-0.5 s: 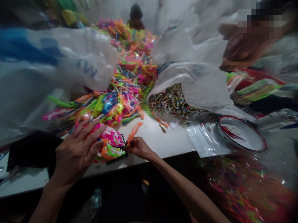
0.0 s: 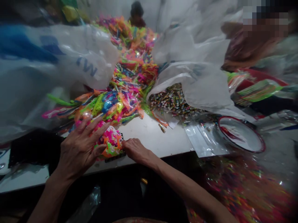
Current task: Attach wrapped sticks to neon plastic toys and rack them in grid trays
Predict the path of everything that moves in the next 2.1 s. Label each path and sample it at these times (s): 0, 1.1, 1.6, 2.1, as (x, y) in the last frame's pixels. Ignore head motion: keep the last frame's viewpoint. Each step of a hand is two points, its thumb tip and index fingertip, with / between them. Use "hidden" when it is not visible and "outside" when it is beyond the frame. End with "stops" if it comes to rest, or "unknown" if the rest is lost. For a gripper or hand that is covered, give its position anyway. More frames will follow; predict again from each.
grid tray filled with neon toys: (110, 144) (136, 135) stops
left hand: (106, 145)/(109, 124) (31, 156)/(46, 131) (124, 153)/(122, 137) (175, 189)/(173, 179)
right hand: (127, 148)/(124, 149) (129, 155)/(129, 146) (153, 146)/(160, 127) (209, 136)/(205, 137)

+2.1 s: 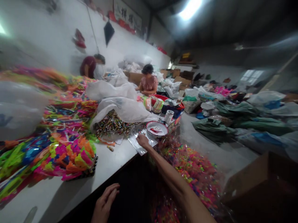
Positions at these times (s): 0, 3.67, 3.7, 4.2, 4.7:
clear plastic bag: (141, 142) (130, 155) (131, 154) (119, 182) (112, 108)
left hand: (117, 189)/(120, 186) (119, 173)/(110, 153) (119, 173)/(110, 153) (117, 146)/(120, 146) (82, 92)/(83, 95)
right hand: (138, 138)/(137, 139) (142, 139)/(142, 141) (143, 137)/(142, 139) (128, 149)/(128, 145) (131, 96)/(131, 102)

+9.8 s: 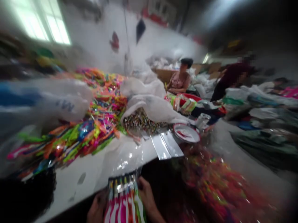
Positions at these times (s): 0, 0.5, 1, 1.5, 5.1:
grid tray filled with neon toys: (124, 203) outside (123, 222) (121, 195) (122, 142)
clear plastic bag: (125, 180) (120, 207) (123, 209) (120, 193) (121, 140)
left hand: (106, 191)/(108, 193) outside outside (93, 197)/(98, 190) unknown
right hand: (133, 184)/(134, 187) (141, 220)/outside outside (138, 186)/(144, 199) (193, 123)/(194, 127)

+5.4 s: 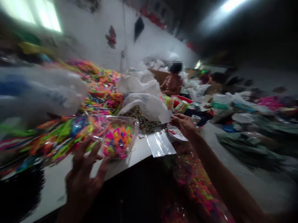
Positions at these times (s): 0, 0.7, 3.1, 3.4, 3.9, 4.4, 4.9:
grid tray filled with neon toys: (116, 141) (114, 157) (189, 184) outside outside (182, 215) (177, 214)
clear plastic bag: (116, 138) (114, 159) (191, 177) outside outside (185, 213) (180, 211)
small white paper label: (166, 116) (114, 158) hidden hidden hidden hidden hidden
left hand: (104, 160)/(101, 145) (119, 196)/(126, 192) unknown
right hand: (168, 116)/(171, 117) (115, 151)/(115, 154) (202, 170)/(206, 176) outside outside (192, 211)/(189, 214) (185, 206)/(186, 213)

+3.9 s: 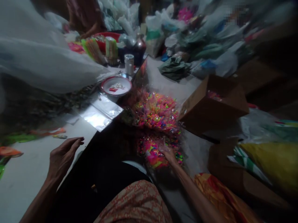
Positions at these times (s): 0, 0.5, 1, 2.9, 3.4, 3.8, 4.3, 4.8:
grid tray filled with neon toys: (154, 152) (145, 147) (142, 148) hidden hidden hidden hidden hidden
clear plastic bag: (155, 151) (146, 145) (143, 146) hidden hidden hidden hidden hidden
right hand: (160, 149)/(160, 151) (149, 143)/(148, 145) (145, 142)/(147, 145) unknown

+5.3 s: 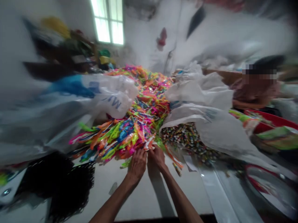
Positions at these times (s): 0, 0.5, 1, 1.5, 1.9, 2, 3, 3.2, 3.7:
black plastic grid tray: (74, 185) (78, 186) (93, 171) (108, 175) (123, 191) (126, 187) (126, 191) (134, 188) (134, 186)
green plastic toy with stick: (127, 164) (127, 164) (127, 164) (127, 164) (127, 164) (127, 164) (124, 157) (117, 168) (116, 165)
orange plastic toy with stick: (149, 144) (147, 161) (152, 154) (145, 154) (145, 154) (145, 154) (145, 154) (145, 154) (153, 146)
left hand: (143, 159)/(147, 152) (87, 183)/(90, 163) (97, 167)/(94, 156) (107, 161)/(107, 158) (116, 181)/(119, 177) (116, 184)/(120, 180) (120, 198)/(125, 190) (119, 187)/(120, 183) (122, 178)/(122, 172)
right hand: (150, 148)/(149, 148) (156, 160)/(150, 155) (155, 166)/(156, 167) (141, 168)/(136, 166) (146, 158)/(142, 156) (145, 157)/(144, 156) (123, 173)/(121, 173) (135, 168)/(130, 159) (148, 164)/(146, 163)

